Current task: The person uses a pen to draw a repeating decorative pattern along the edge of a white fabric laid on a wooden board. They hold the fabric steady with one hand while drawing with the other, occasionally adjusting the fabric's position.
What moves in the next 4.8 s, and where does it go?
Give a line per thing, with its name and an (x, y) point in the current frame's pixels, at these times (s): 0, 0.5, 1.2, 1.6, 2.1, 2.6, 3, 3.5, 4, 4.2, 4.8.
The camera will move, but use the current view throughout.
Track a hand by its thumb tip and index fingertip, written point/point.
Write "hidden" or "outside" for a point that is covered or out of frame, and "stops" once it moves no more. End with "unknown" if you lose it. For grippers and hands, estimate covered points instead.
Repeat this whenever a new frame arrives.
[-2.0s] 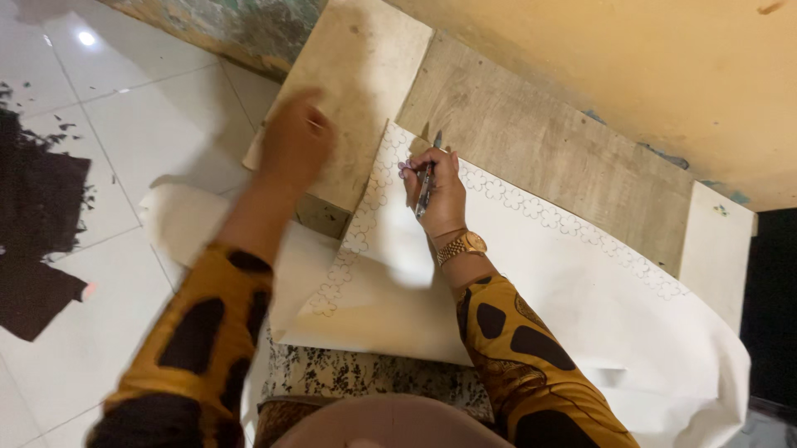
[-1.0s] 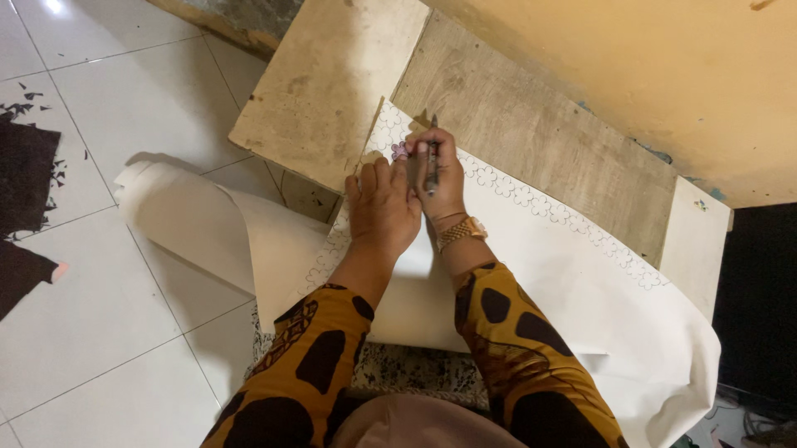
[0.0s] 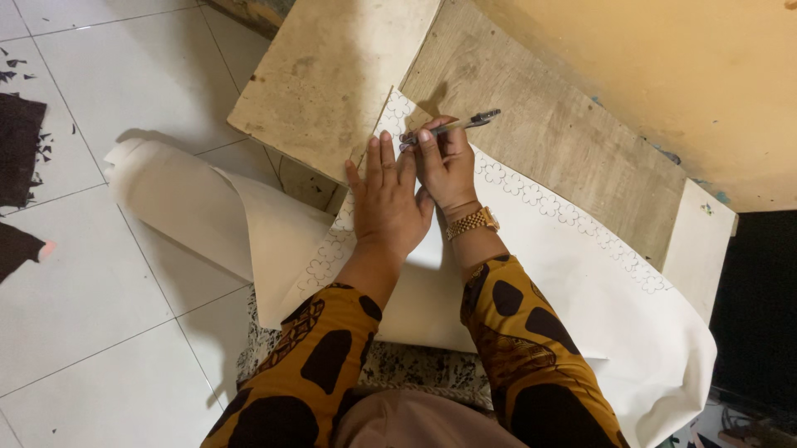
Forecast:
right hand: (422, 134)/(425, 128) (421, 137)/(424, 132) (418, 136)/(420, 132) (414, 138)/(415, 133) (414, 138)/(417, 134) (409, 141)/(412, 141) (409, 141)/(412, 139) (418, 129)/(421, 124) (418, 132)/(421, 126) (412, 136)/(415, 132) (409, 138)/(412, 133)

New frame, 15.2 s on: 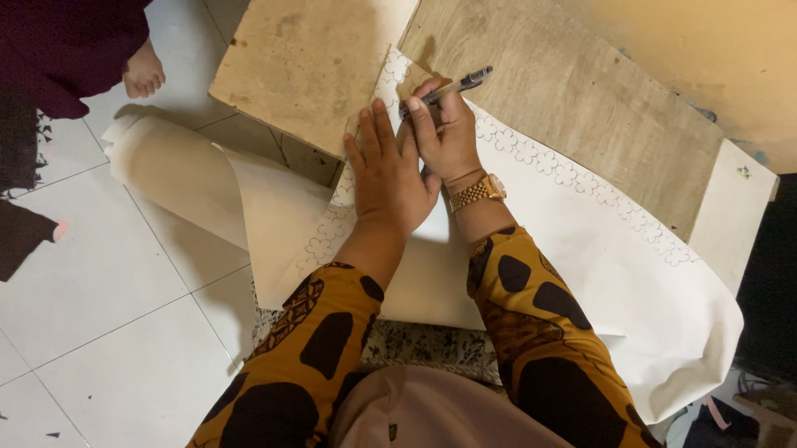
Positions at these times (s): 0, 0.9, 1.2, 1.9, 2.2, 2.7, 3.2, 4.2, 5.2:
ballpoint pen: (448, 90) (481, 103) (484, 113) (455, 116) (452, 119) (453, 117) (457, 119) (456, 119) (466, 117)
left hand: (431, 175)/(404, 111) (430, 168)/(406, 113) (420, 157)/(403, 113) (390, 111)/(403, 114) (393, 111)/(405, 115) (393, 115)/(406, 118) (400, 107)/(407, 117) stops
right hand: (412, 100)/(417, 100) (447, 100)/(453, 96) (449, 104)/(456, 96) (422, 122)/(430, 110) (417, 125)/(425, 112) (419, 122)/(426, 112) (426, 122)/(433, 110) (426, 123)/(432, 113) (433, 122)/(439, 113)

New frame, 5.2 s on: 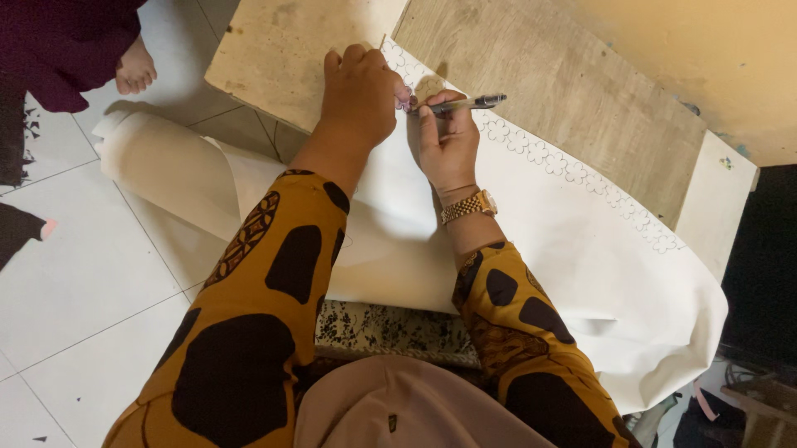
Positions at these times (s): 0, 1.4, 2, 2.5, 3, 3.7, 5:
ballpoint pen: (457, 105) (458, 104) (483, 104) (530, 152) (479, 183) stops
small purple flower template: (407, 102) (404, 98) (408, 101) (410, 102) (453, 165) (452, 161) (433, 131)
white fabric with flower outlines: (513, 220) (513, 220) (513, 220) (533, 229) (537, 249) (541, 269) (541, 269)
left hand: (392, 96)/(403, 104) (401, 106)/(400, 106) (403, 104)/(400, 103) (400, 121)/(406, 117) (436, 197)/(450, 184) (440, 203)/(454, 174) (438, 178)/(436, 140)
right hand: (425, 110)/(431, 101) (425, 107)/(431, 97) (448, 98)/(456, 91) (503, 138)/(508, 133) (473, 194)/(482, 170) stops

